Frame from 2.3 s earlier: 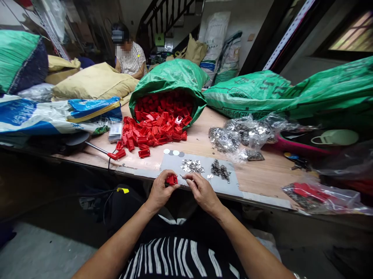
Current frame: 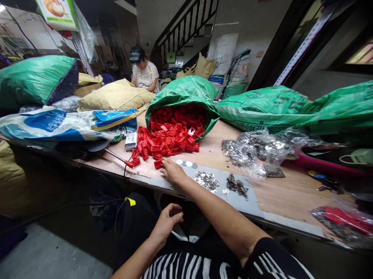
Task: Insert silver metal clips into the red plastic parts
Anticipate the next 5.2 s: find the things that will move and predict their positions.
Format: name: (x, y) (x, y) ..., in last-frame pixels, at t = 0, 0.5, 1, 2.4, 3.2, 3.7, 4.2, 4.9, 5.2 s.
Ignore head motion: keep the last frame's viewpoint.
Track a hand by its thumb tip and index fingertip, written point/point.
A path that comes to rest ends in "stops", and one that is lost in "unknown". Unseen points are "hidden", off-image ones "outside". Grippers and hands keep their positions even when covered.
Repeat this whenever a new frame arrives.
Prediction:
red plastic part: (159, 164) (185, 219) (196, 222) (197, 209) (200, 217) (201, 223) (202, 218) (196, 212) (191, 203)
small yellow-handled screwdriver: hidden hidden hidden hidden (211, 207) (210, 215) (217, 202) hidden hidden
left hand: (186, 212)/(182, 210) (180, 205)/(189, 207) (194, 221)/(190, 210) (201, 213)/(199, 201) (202, 220)/(202, 208) (207, 229)/(204, 216) (205, 223)/(200, 210) (200, 217)/(195, 206) (193, 206)/(189, 192)
right hand: (161, 171)/(161, 165) (191, 217)/(183, 213) (231, 194)/(229, 191) (205, 208)/(203, 209) (204, 211)/(206, 208) (207, 220)/(207, 218) (212, 203)/(212, 203) (214, 189)/(212, 190) (217, 186)/(216, 185)

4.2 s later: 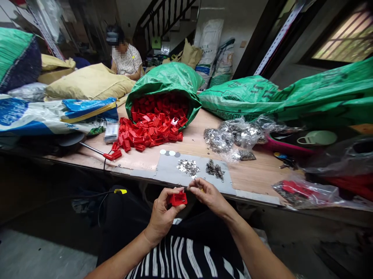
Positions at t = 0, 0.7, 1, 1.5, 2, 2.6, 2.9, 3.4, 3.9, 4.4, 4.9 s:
red plastic part: (178, 199) (174, 195) (170, 187) (172, 184) (174, 183) (173, 186) (174, 187) (174, 189) (172, 187) (173, 186) (173, 183)
left hand: (184, 204)/(180, 193) (180, 199)/(175, 190) (173, 190)/(170, 178) (172, 184)/(170, 171) (173, 182)/(172, 170) (171, 181)/(169, 179) (169, 179)/(173, 181) (171, 185)/(174, 186) (169, 182)/(170, 183) (170, 181)/(170, 182) (178, 188)/(176, 174)
right hand: (191, 186)/(191, 186) (195, 173)/(194, 175) (198, 170)/(196, 170) (183, 182)/(183, 185) (181, 187)/(181, 191) (198, 172)/(196, 171) (182, 186)/(180, 178) (177, 191)/(175, 185) (198, 174)/(195, 173) (197, 171)/(196, 172) (189, 181)/(185, 179)

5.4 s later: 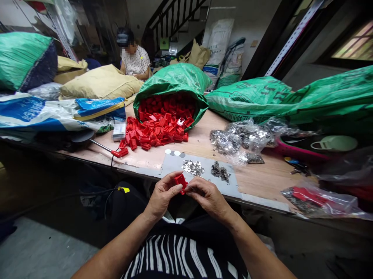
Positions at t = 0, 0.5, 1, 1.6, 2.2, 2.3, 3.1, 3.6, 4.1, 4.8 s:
red plastic part: (181, 183) (185, 187) (176, 179) (175, 175) (175, 176) (175, 176) (175, 186) (177, 191) hidden hidden
small yellow-handled screwdriver: (198, 184) (198, 188) (190, 181) (182, 181) (181, 181) (181, 181) hidden hidden hidden hidden
left hand: (182, 185)/(182, 172) (187, 192)/(187, 179) (180, 185)/(179, 174) (180, 181)/(182, 171) (179, 181)/(181, 172) (179, 182)/(181, 173) (172, 178)/(177, 180) (175, 184)/(175, 189) (170, 204)/(168, 191) (171, 204)/(172, 193)
right hand: (187, 191)/(186, 192) (189, 193)/(194, 190) (190, 181)/(185, 178) (187, 181)/(183, 181) (185, 181)/(181, 183) (184, 181)/(181, 182) (183, 189)/(177, 181) (186, 185)/(179, 185) (172, 178)/(170, 176) (126, 155)/(121, 147)

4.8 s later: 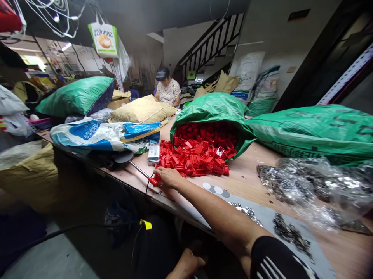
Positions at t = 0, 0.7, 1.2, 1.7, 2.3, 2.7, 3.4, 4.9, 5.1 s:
red plastic part: (157, 178) (187, 191) (192, 198) stops
red plastic part: hidden hidden (182, 191) (182, 191) (182, 191) (179, 196) (239, 261) outside outside
handful of red plastic parts: (170, 161) (170, 161) (185, 165) (193, 184) (189, 180) stops
left hand: (207, 264)/(206, 244) (208, 264)/(208, 249) (206, 266)/(208, 252) (208, 263)/(207, 251) (204, 235)/(206, 230) (182, 200)/(178, 193) outside/(226, 236) outside/(239, 256) outside/(237, 254)
right hand: (158, 183)/(154, 174) (192, 191)/(189, 189) (176, 169)/(176, 153) (185, 177)/(186, 166) (261, 214)/(254, 209) (312, 268)/(298, 258) (275, 246)/(268, 242) (299, 247)/(289, 232) (288, 241)/(279, 229)

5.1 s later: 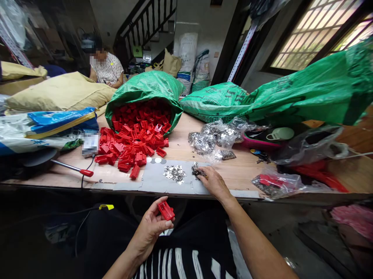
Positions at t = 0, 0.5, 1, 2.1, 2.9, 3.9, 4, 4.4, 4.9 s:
red plastic part: (166, 211) (165, 210) (166, 211) (166, 212) (162, 203) (162, 204) (162, 205) (163, 208) (164, 207)
left hand: (172, 222)/(166, 196) (172, 221)/(166, 197) (172, 221)/(166, 198) (168, 213)/(162, 197) (167, 208)/(160, 197) (166, 206)/(165, 197) (165, 207)/(167, 198) (167, 209)/(168, 200) (169, 210)/(168, 200)
right hand: (200, 175)/(196, 170) (203, 181)/(199, 179) (204, 177)/(201, 175) (210, 188)/(207, 187) (211, 185)/(209, 185) (174, 200)/(170, 200) (174, 201)/(170, 202) (173, 201)/(171, 206) (179, 198)/(179, 199)

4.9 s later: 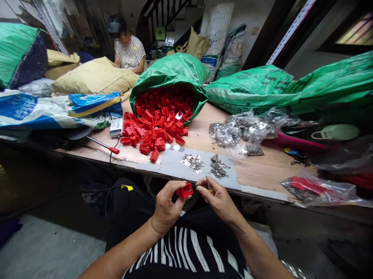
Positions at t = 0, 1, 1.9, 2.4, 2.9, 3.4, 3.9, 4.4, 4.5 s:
red plastic part: (185, 191) (186, 200) (177, 185) (177, 187) (179, 187) (180, 188) stops
small yellow-handled screwdriver: (210, 188) (199, 195) hidden hidden (195, 179) (198, 180) (197, 182) stops
left hand: (187, 194)/(187, 185) (191, 207)/(188, 195) (182, 190)/(176, 180) (182, 191)/(177, 181) (183, 191)/(181, 182) (184, 191)/(182, 183) stops
right hand: (198, 186)/(197, 187) (191, 201)/(194, 197) (200, 172)/(197, 171) (198, 169)/(196, 170) (185, 179)/(186, 183) (187, 178)/(189, 183) (185, 181)/(190, 186) stops

